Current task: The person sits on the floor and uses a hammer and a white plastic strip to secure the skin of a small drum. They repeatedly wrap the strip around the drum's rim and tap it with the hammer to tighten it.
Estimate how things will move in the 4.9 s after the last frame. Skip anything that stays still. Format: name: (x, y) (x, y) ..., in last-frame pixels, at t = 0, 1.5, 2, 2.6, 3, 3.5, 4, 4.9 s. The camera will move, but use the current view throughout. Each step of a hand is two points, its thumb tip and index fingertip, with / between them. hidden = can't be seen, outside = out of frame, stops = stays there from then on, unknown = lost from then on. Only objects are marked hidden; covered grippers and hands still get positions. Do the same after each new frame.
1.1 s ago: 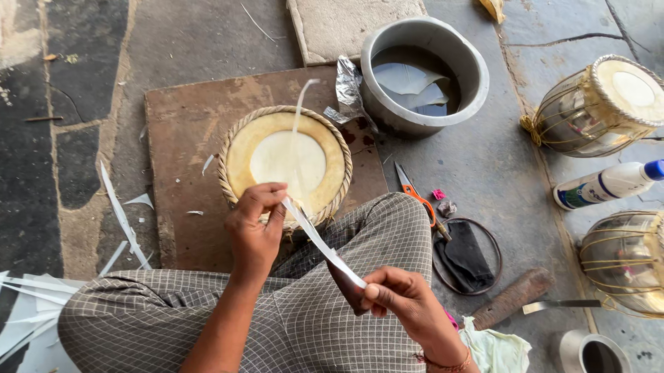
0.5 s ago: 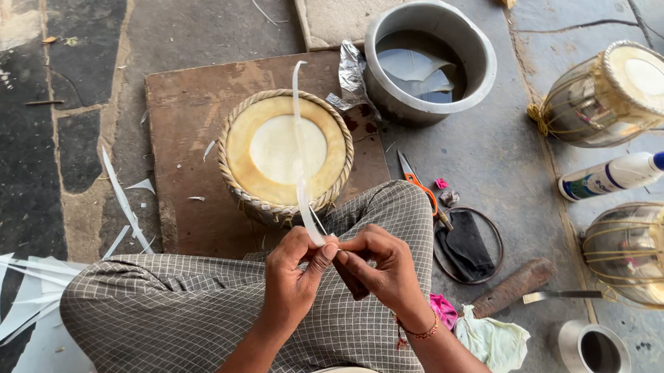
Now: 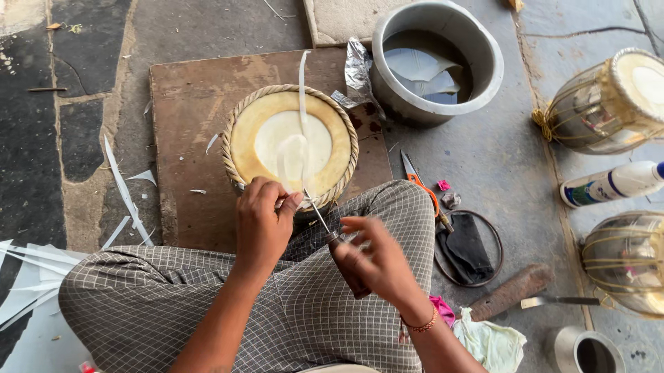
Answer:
white plastic strip: (305, 155) (305, 159) (306, 162) (326, 159) (316, 162) (314, 221) (310, 223) (312, 208)
awl with wooden handle: (341, 254) (344, 314) (349, 336) (349, 336) (349, 336) (349, 336) (349, 336) (352, 344)
left hand: (301, 194)/(285, 198) (275, 220)/(267, 213) (287, 213)/(279, 206) (306, 210)/(304, 201) (306, 207)/(301, 203) (301, 201)/(299, 177) (320, 195)/(302, 195) (305, 217)/(300, 216)
right hand: (341, 251)/(346, 225) (357, 352)/(344, 316) (289, 233)/(294, 212) (314, 230)/(326, 224) (347, 238)/(354, 241) (452, 320)/(446, 315) (317, 232)/(309, 243) (378, 367)/(361, 330)

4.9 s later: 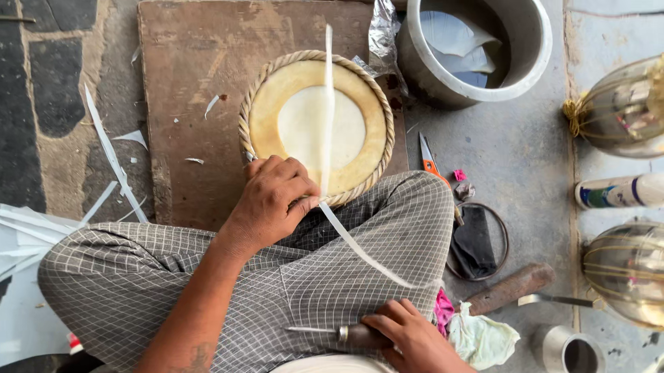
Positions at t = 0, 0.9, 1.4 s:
awl with wooden handle: (355, 335) (348, 124) (330, 166)
left hand: (317, 201)/(311, 199) (333, 215)/(329, 214) (330, 220)/(330, 211)
right hand: (377, 354)/(363, 318) (428, 112)/(430, 89) (401, 214)/(414, 204)

